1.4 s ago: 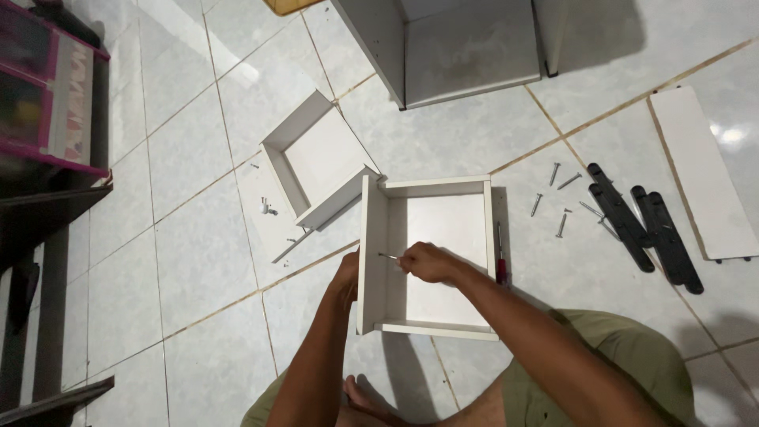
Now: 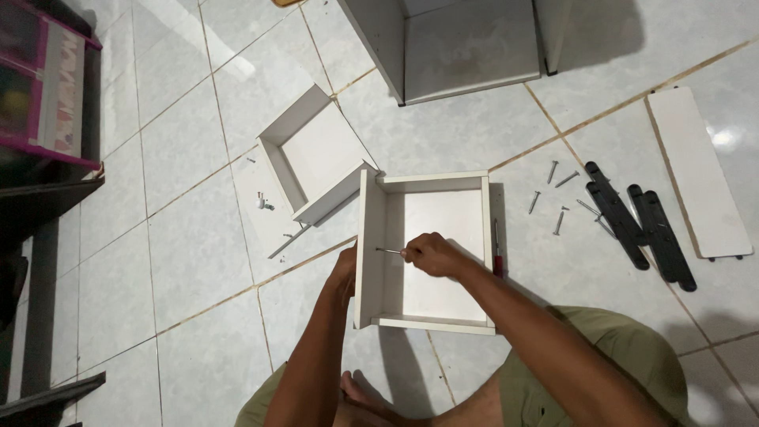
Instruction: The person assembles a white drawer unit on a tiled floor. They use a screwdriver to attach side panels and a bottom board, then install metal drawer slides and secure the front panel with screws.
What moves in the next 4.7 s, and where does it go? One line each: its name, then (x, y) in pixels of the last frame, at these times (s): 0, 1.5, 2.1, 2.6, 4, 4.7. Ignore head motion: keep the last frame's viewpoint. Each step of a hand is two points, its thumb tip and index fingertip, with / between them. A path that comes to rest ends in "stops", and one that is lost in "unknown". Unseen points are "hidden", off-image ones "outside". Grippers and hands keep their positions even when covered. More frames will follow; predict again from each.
white wooden drawer with front panel: (426, 251) (429, 252) (428, 252) (427, 248) (425, 221) (425, 219)
small black-handled screwdriver: (403, 253) (408, 250) (405, 254) (406, 246) (405, 221) (408, 217)
left hand: (374, 240)/(381, 243) (373, 239)/(381, 241) (373, 240)/(380, 243) (370, 236)/(381, 238) (373, 209)/(380, 215) (373, 207)/(380, 213)
right hand: (407, 256)/(420, 268) (408, 251)/(413, 255) (406, 254)/(410, 265) (410, 243)/(409, 250) (405, 224)/(409, 223) (415, 206)/(413, 214)

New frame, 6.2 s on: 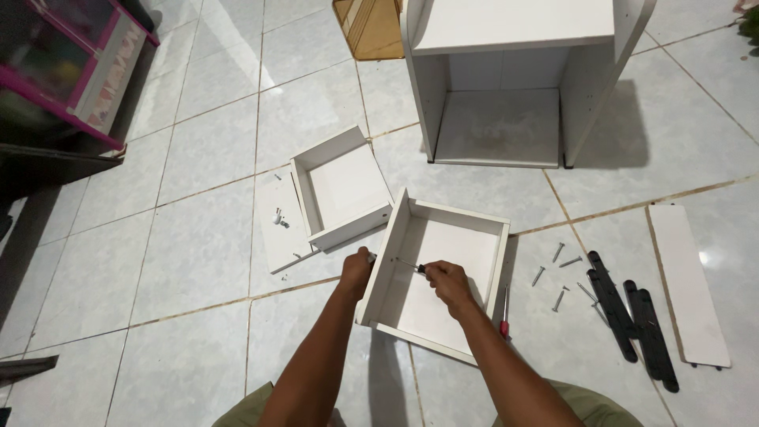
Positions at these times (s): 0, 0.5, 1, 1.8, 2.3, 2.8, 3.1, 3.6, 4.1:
white wooden drawer with front panel: (434, 275) (440, 274) (440, 272) (432, 282) (446, 276) (450, 273) (451, 273) (455, 282) (428, 306)
small black-handled screwdriver: (420, 268) (413, 247) (422, 244) (433, 283) (485, 299) (481, 300) (485, 298) (495, 298) (477, 310)
small silver drawer knob: (371, 257) (375, 255) (371, 252) hidden hidden (249, 305) (246, 306) (256, 332) (256, 332)
left hand: (366, 250)/(376, 260) (371, 239)/(378, 253) (393, 246)/(382, 262) (296, 284)/(298, 290) (275, 311)/(269, 311) (271, 313)/(270, 310) (270, 311)/(266, 305) (325, 290)/(308, 280) (345, 303)/(369, 314)
right hand: (428, 269)/(423, 271) (399, 260)/(407, 257) (408, 256)/(415, 255) (439, 270)/(456, 272) (477, 297)/(511, 305) (479, 308)/(511, 306) (486, 305)/(515, 300) (497, 304)/(527, 296) (488, 310)/(495, 313)

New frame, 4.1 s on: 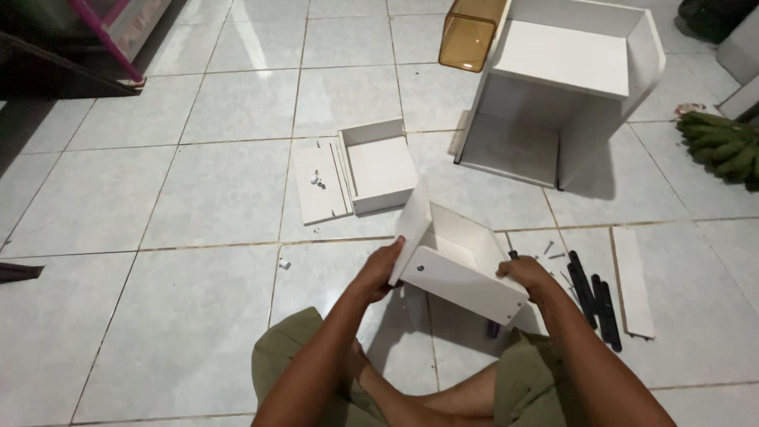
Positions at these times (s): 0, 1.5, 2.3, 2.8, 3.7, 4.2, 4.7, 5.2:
white wooden drawer with front panel: (457, 259) (444, 233) stops
small black-handled screwdriver: (514, 254) (505, 195) (508, 250) (475, 302) stops
purple and red screwdriver: (495, 326) (495, 326) (495, 326) (503, 297) (496, 146) (424, 171) (416, 174) (409, 171)
left hand: (401, 238)/(411, 255) (379, 211)/(388, 223) (388, 203)/(376, 203) (386, 197)/(378, 194) stops
right hand: (498, 272)/(500, 277) (503, 190)/(494, 222) (504, 245)/(506, 260) (482, 295)/(501, 291) (516, 152)/(540, 119) (425, 159)/(435, 138) (414, 164)/(423, 144) (401, 160)/(421, 144)

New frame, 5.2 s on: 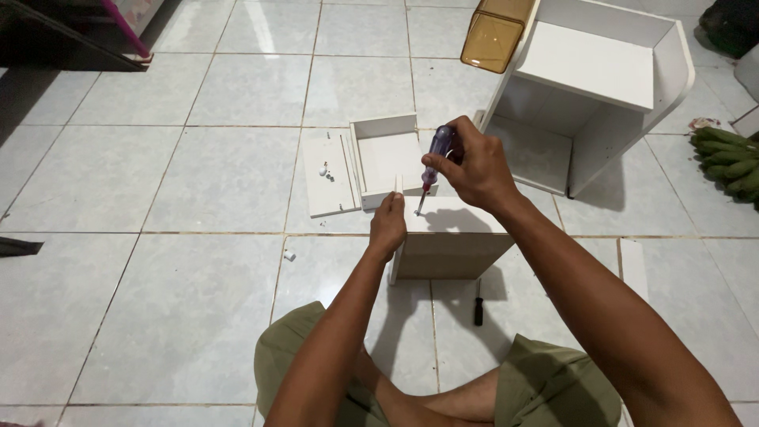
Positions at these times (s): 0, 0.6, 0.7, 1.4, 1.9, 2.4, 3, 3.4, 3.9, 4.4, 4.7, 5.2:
purple and red screwdriver: (431, 172) (432, 179) (431, 177) (437, 172) (441, 176) (432, 171) (428, 173) (431, 172) (430, 174) (455, 166) hidden hidden
left hand: (399, 196)/(393, 194) (399, 195)/(393, 194) (400, 195)/(394, 194) (414, 239)/(411, 187) (410, 241)/(413, 196) (410, 242)/(414, 195) (409, 243)/(415, 197) (409, 244)/(416, 196) (407, 243)/(416, 197) (408, 242)/(415, 197) (406, 243)/(418, 194) (399, 247)/(413, 198)
right hand: (425, 160)/(446, 144) (434, 154)/(434, 139) (435, 138)/(433, 141) (451, 131)/(440, 149) (454, 135)/(447, 147) (434, 142)/(426, 129) (424, 153)/(418, 124) (432, 147)/(426, 128) (423, 160)/(425, 134) (444, 174)/(449, 140) (447, 247)/(435, 197) (446, 248)/(433, 197)

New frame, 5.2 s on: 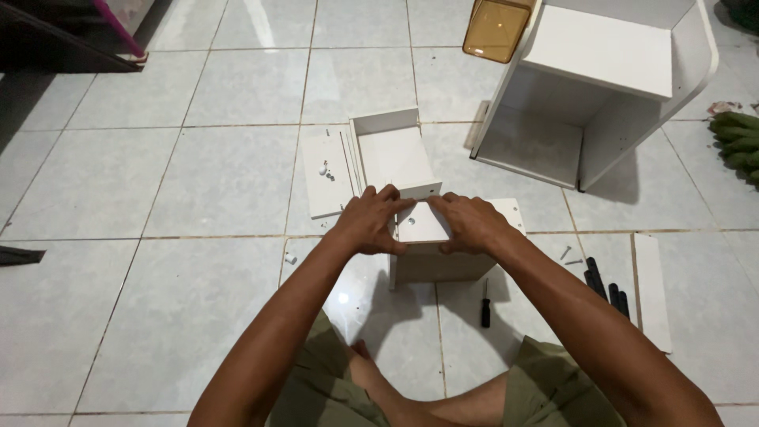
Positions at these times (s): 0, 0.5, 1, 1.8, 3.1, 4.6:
purple and red screwdriver: hidden hidden (525, 293) (537, 282) (532, 300) (446, 188)
left hand: (396, 253)/(410, 202) (392, 241)/(373, 193) (387, 216)/(398, 233) (388, 225)/(376, 181) (410, 291)/(402, 223) (416, 250)/(419, 202)
right hand: (445, 254)/(430, 200) (449, 252)/(460, 182) (504, 236)/(488, 261) (504, 262)/(505, 215) (494, 278)/(494, 259) (471, 133)/(466, 151)

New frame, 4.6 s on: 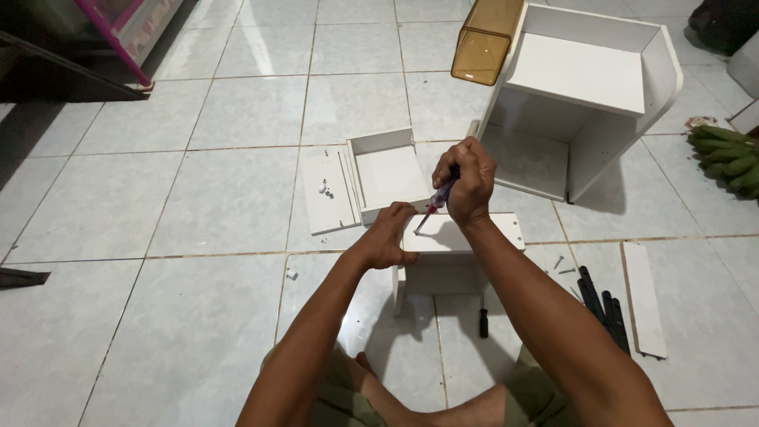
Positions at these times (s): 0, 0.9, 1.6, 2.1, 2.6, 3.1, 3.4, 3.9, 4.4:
purple and red screwdriver: (440, 198) (420, 207) (423, 199) (426, 200) (508, 232) (512, 241) (512, 235) (551, 272) (515, 306)
left hand: (414, 259)/(416, 214) (412, 260)/(419, 213) (413, 260)/(417, 211) (411, 258)/(417, 210) (410, 259)/(415, 208) (404, 263)/(414, 212) (408, 258)/(409, 199) (408, 278)/(397, 260) (401, 272)/(397, 258)
right hand: (461, 147)/(457, 163) (419, 151)/(422, 180) (423, 152)/(417, 170) (433, 151)/(425, 164) (451, 259)/(442, 207) (458, 266)/(450, 227) (456, 263)/(450, 222) (503, 269)/(543, 249) (493, 262)/(507, 261)

